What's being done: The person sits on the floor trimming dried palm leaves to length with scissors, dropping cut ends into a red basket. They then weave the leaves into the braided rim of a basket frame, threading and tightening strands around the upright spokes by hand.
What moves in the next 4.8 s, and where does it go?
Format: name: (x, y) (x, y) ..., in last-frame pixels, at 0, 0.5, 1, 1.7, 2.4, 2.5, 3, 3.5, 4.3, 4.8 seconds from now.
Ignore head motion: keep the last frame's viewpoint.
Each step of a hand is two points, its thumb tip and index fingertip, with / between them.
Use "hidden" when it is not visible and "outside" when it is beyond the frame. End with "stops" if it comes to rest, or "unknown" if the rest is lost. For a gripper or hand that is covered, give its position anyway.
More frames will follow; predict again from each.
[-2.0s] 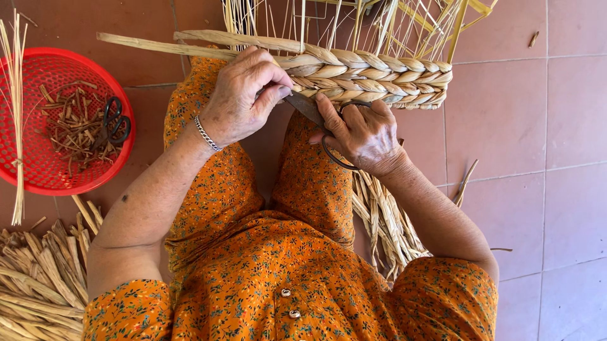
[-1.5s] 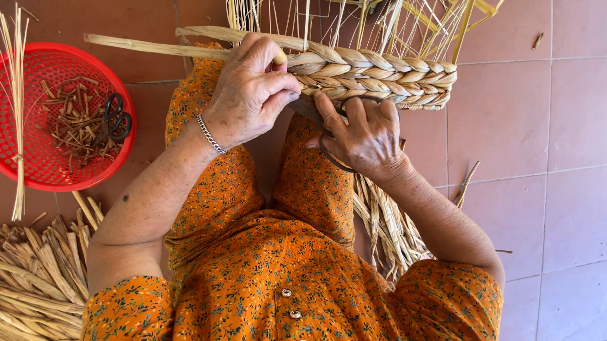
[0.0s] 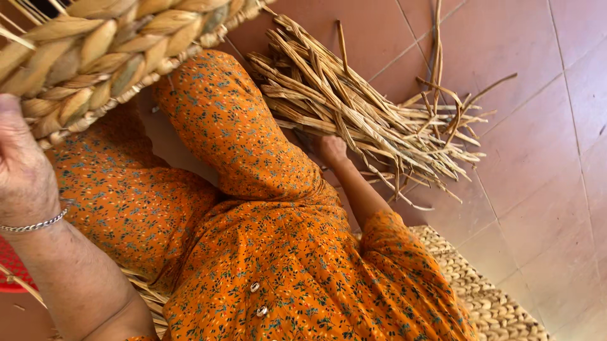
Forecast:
woven basket on a frame with spokes: (123, 52) outside outside outside outside outside outside outside outside outside
long dried palm leaf strand: hidden (337, 42) (107, 133) outside outside outside outside outside outside outside
left hand: (13, 114)/(14, 98) outside outside outside (40, 13)/(27, 13) (49, 16)/(38, 10) (82, 4)/(50, 8) (78, 82)/(11, 37) outside outside/(45, 17)
right hand: (317, 137)/(315, 130) (337, 68)/(344, 71) (192, 161)/(194, 148) outside (83, 24)/(77, 21) (85, 26)/(78, 22) (76, 11)/(75, 8) outside (32, 4)/outside outside

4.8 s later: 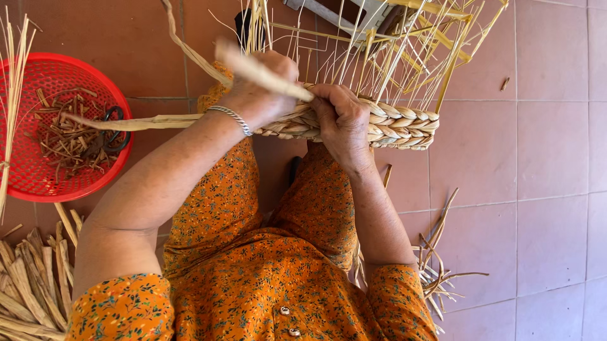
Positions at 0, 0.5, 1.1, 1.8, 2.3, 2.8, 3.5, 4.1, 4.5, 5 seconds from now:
woven basket on a frame with spokes: (343, 97) (347, 101) (345, 94) (347, 58) (345, 48) (264, 46) (265, 67) stops
long dried palm leaf strand: (175, 121) (177, 138) (230, 104) (236, 86) (245, 91) (173, 95) (100, 106) stops
tied bundle of thin pale sticks: (11, 114) (11, 114) (11, 114) (11, 114) outside outside outside outside outside outside
left hand: (299, 83)/(283, 93) (305, 108)/(292, 112) (248, 99)/(237, 103) (107, 143)/(102, 141) (30, 177)/outside (66, 145)/(74, 145) (142, 165)/(142, 160) (128, 139)/(139, 124) (137, 136)/(143, 136) (135, 138)/(140, 140)
right hand: (313, 96)/(312, 92) (306, 98)/(301, 92) (306, 85)/(309, 93) (355, 53)/(353, 50) (369, 51)/(373, 43) (274, 51)/(269, 43) (109, 55)/(110, 40) (132, 69)/(119, 59) (121, 76)/(130, 35) (119, 82)/(79, 24)

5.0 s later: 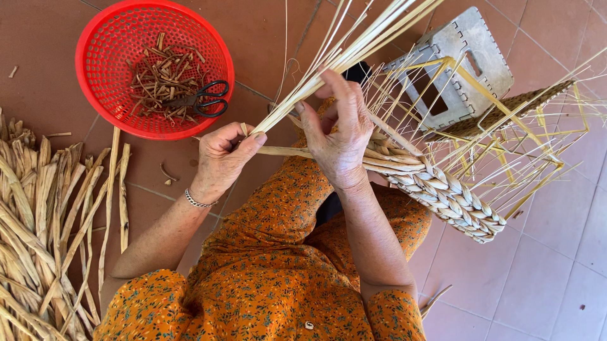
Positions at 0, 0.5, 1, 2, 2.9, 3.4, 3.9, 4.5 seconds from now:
woven basket on a frame with spokes: (455, 170) (455, 170) (455, 170) (459, 198) (455, 195) stops
long dried palm leaf strand: (312, 129) (312, 129) (312, 129) (350, 162) (353, 175) (356, 172) hidden hidden
tied bundle of thin pale sticks: (327, 72) (315, 66) (199, 65) (242, 115) stops
single thin pale stick: hidden (324, 92) (404, 118) (457, 165) (467, 160) (479, 157) stops
left hand: (260, 138)/(260, 140) (254, 133)/(252, 129) (150, 102)/(144, 99) (408, 99)/(399, 106) (435, 123)/(426, 124) (375, 153)/(377, 140) (355, 173)/(353, 159) (336, 175)/(354, 164)
right hand: (299, 105)/(321, 68) (344, 86)/(349, 87) (515, 100)/(513, 102) (385, 183)/(388, 167) (409, 165)/(419, 154) (403, 154)/(405, 156) (403, 155)/(408, 154) (399, 166)/(397, 156)

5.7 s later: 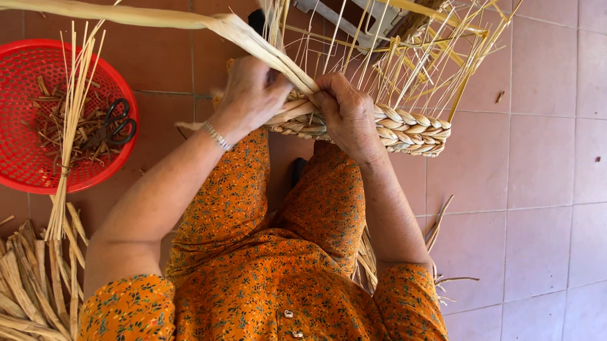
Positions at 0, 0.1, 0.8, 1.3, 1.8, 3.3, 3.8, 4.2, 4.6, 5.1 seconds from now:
left hand: (296, 76)/(294, 75) (285, 91)/(289, 91) (260, 93)/(251, 99) (260, 136)/(248, 126) (274, 70)/(279, 55) (196, 45)/(216, 70) (180, 63)/(192, 70) (139, 58)/(151, 58) (253, 117)/(242, 107) (241, 108)/(234, 93)
right hand: (316, 92)/(318, 87) (314, 86)/(314, 84) (305, 78)/(307, 84) (296, 84)/(289, 76) (299, 76)/(307, 66) (280, 65)/(288, 70) (435, 110)/(442, 103) (444, 143)/(430, 139) (430, 147)/(427, 137) (358, 112)/(357, 101)

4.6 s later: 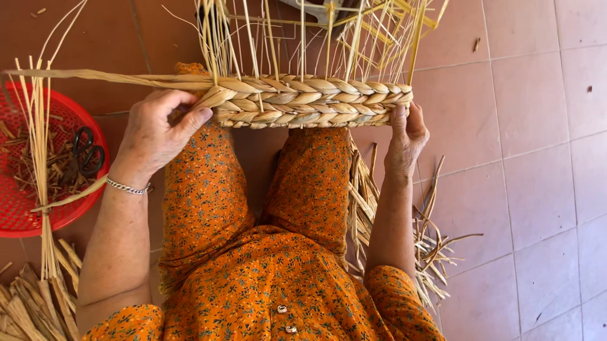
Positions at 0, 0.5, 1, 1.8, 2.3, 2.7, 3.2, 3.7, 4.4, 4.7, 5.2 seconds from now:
woven basket on a frame with spokes: (313, 81) (314, 68) (317, 61) (299, 39) (261, 89) (253, 96) (209, 81) (253, 96) (253, 103) (249, 102) (245, 100)
left hand: (207, 112)/(195, 104) (189, 104)/(178, 90) (195, 51)/(187, 32) (163, 63)/(146, 57) (165, 110)/(144, 96) (146, 118)/(120, 107) (69, 124)/(30, 110) (153, 122)/(129, 110) (297, 153)/(300, 137) (311, 171)/(316, 167) (340, 116)/(342, 111)
right hand: (399, 107)/(396, 97) (308, 84)/(303, 71) (223, 65)/(227, 49) outside (385, 103)/(383, 86) (378, 118)/(377, 105) (373, 117)/(373, 100) (370, 112)/(369, 101) (358, 123)/(358, 119) stops

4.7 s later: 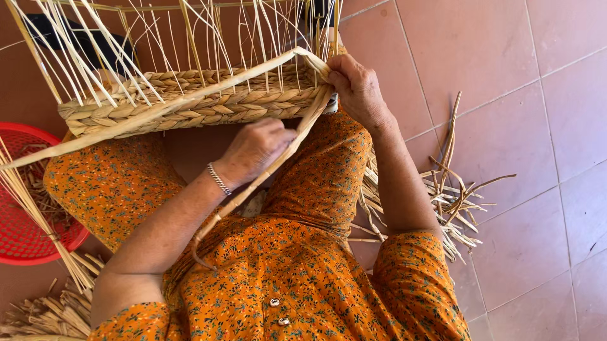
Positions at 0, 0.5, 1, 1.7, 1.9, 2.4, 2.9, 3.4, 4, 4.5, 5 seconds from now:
left hand: (289, 140)/(294, 134) (311, 66)/(312, 59) (312, 99)/(313, 92) (255, 105)/(249, 101) (277, 137)/(267, 93) (278, 78)/(280, 77) (297, 61)/(290, 63) (294, 95)/(301, 92) (273, 89)/(264, 93) (239, 96)/(207, 100) (187, 95)/(177, 96)
right hand: (332, 70)/(331, 67) (330, 71)/(329, 70) (323, 69)/(322, 64) (318, 63)/(329, 63) (316, 63)/(326, 47) (317, 81)/(310, 68) (316, 75)/(319, 68) (307, 70)/(310, 67) (306, 67)/(312, 71) (302, 68)/(315, 44) (392, 65)/(393, 63)

